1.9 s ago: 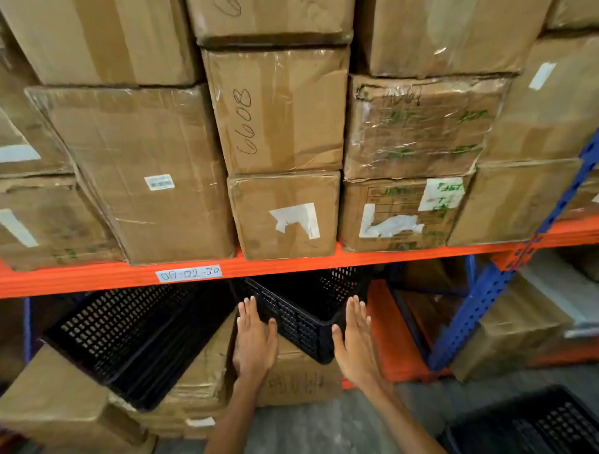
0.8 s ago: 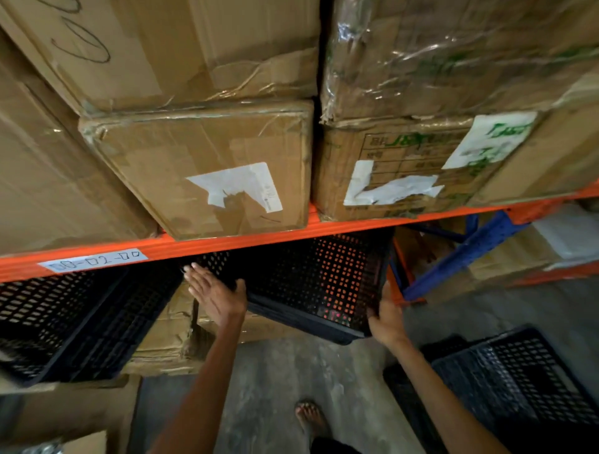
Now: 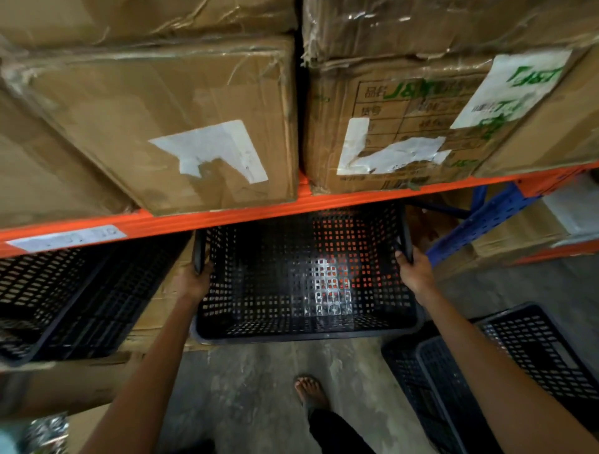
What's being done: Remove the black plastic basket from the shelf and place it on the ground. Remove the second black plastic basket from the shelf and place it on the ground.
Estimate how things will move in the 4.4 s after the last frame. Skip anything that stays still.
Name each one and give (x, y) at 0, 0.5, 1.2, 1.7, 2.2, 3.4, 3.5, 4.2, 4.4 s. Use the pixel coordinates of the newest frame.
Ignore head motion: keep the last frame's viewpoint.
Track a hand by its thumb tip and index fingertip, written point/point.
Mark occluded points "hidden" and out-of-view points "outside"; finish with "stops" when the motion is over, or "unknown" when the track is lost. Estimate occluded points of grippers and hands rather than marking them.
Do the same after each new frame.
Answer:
black perforated plastic basket: (305, 273) (308, 441) (313, 420) (311, 409) (300, 368) stops
black perforated plastic basket: (80, 300) (80, 300) (80, 300) (80, 300) (80, 300) (80, 300) (69, 284) (88, 296) (75, 308)
left hand: (210, 265)/(205, 269) (198, 450)/outside (249, 431)/(243, 436) (254, 417)/(251, 433) outside outside outside outside outside
right hand: (397, 251)/(400, 247) (416, 407)/(412, 390) (370, 397)/(373, 393) (366, 397)/(371, 394) (353, 440)/(355, 417) (92, 297)/(121, 273) (81, 278)/(115, 259) (85, 277)/(140, 259) (96, 279)/(134, 244)

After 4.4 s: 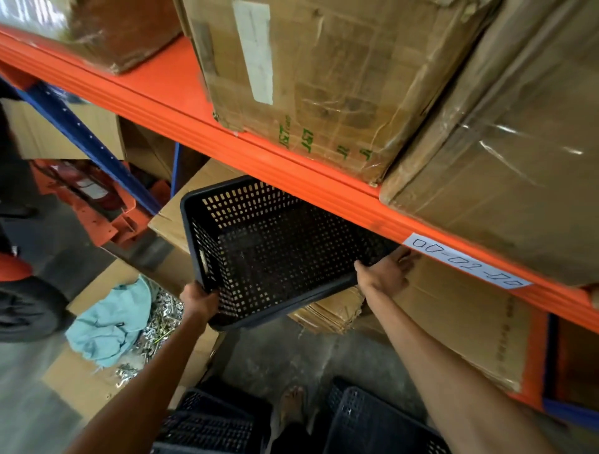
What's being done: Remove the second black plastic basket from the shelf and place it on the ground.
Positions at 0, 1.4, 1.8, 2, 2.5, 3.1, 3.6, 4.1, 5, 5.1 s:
black perforated plastic basket: (281, 251) (367, 385) outside outside outside outside outside outside outside outside
left hand: (215, 294)/(209, 292) outside outside outside outside outside outside outside outside outside
right hand: (357, 263)/(409, 253) outside outside outside outside outside outside outside outside outside

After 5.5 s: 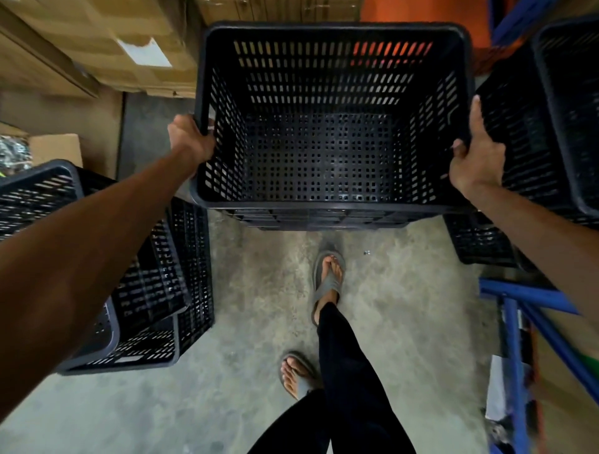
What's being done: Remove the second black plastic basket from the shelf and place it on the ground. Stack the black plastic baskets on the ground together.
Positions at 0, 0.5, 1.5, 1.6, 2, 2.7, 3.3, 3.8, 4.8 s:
black perforated plastic basket: (335, 120) (337, 124) (332, 137) (333, 137) (320, 130) stops
black perforated plastic basket: (569, 117) (569, 117) (569, 117) (569, 117) (569, 117) (569, 117) outside outside outside
left hand: (212, 127)/(210, 123) (213, 140)/(212, 129) (211, 137)/(209, 80) (208, 139)/(210, 82) (227, 140)/(217, 82) outside/(593, 76) (577, 124)/(521, 128) (564, 117)/(549, 118) outside
right hand: (466, 138)/(485, 95) (466, 141)/(485, 99) (467, 144)/(465, 87) (466, 147)/(460, 92) (451, 118)/(457, 93) outside outside outside outside

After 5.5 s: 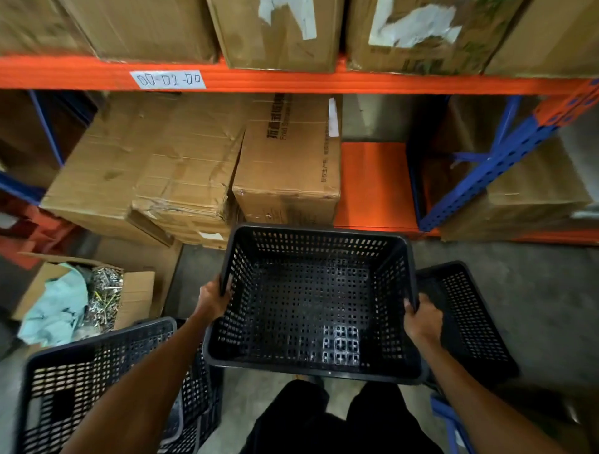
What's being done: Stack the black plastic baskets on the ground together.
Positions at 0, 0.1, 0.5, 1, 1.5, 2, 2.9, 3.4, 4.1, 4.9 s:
black perforated plastic basket: (315, 302) (314, 304) (317, 300) (317, 299) (317, 306) (313, 314) stops
black perforated plastic basket: (463, 323) (463, 323) (463, 323) (463, 323) (463, 323) (463, 323) (463, 323) (466, 320) (468, 314) outside
left hand: (230, 285)/(224, 276) (229, 289)/(223, 276) (233, 286)/(226, 272) (236, 278)/(222, 267) (234, 294)/(228, 265) (233, 295)/(231, 265) (487, 280)/(491, 264) (443, 285)/(440, 271) (443, 265)/(434, 263) (523, 179)/(496, 171)
right hand: (407, 303)/(416, 301) (405, 303)/(413, 302) (404, 294)/(413, 295) (402, 301)/(422, 277) (399, 301)/(410, 276) (405, 308)/(404, 276) (513, 373)/(534, 373) (482, 370)/(492, 381) (519, 377)/(518, 391) outside

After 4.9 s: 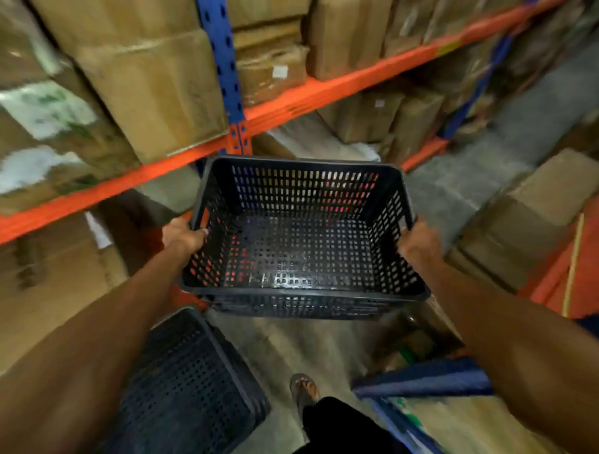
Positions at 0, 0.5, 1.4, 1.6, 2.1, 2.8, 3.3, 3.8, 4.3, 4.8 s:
black perforated plastic basket: (304, 234) (179, 300) (73, 413) (89, 413) (96, 399) (101, 390) (99, 395) (107, 386) (115, 382) (120, 377)
left hand: (208, 228)/(194, 229) outside outside outside outside outside outside outside outside outside
right hand: (403, 227)/(415, 224) (316, 258)/(335, 251) (170, 333)/(195, 314) (179, 339)/(201, 328) (188, 338)/(204, 321) (190, 342)/(201, 319) (193, 349)/(202, 318) (194, 343)/(185, 300) stops

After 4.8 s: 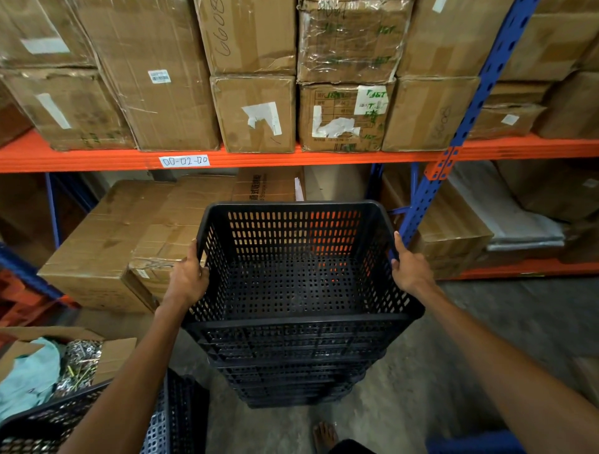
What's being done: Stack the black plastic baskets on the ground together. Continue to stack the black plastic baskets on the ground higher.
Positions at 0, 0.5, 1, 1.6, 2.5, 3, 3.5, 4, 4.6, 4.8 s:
black perforated plastic basket: (299, 273) (297, 276) (298, 277) (308, 286) stops
black perforated plastic basket: (89, 421) (89, 421) (89, 421) (89, 421) outside (100, 452) outside outside (267, 153) (295, 173)
left hand: (204, 269)/(194, 238) (209, 276)/(201, 235) (213, 271)/(204, 234) (74, 298)/(73, 286) outside outside outside outside (9, 90)/(27, 62) (80, 121)/(95, 101)
right hand: (395, 260)/(400, 230) (389, 273)/(390, 231) (383, 257)/(387, 233) (173, 223)/(173, 205) (143, 422)/(169, 390) (161, 404)/(174, 401) (56, 275)/(66, 253) outside (458, 34)/(451, 33) (467, 78)/(462, 80)

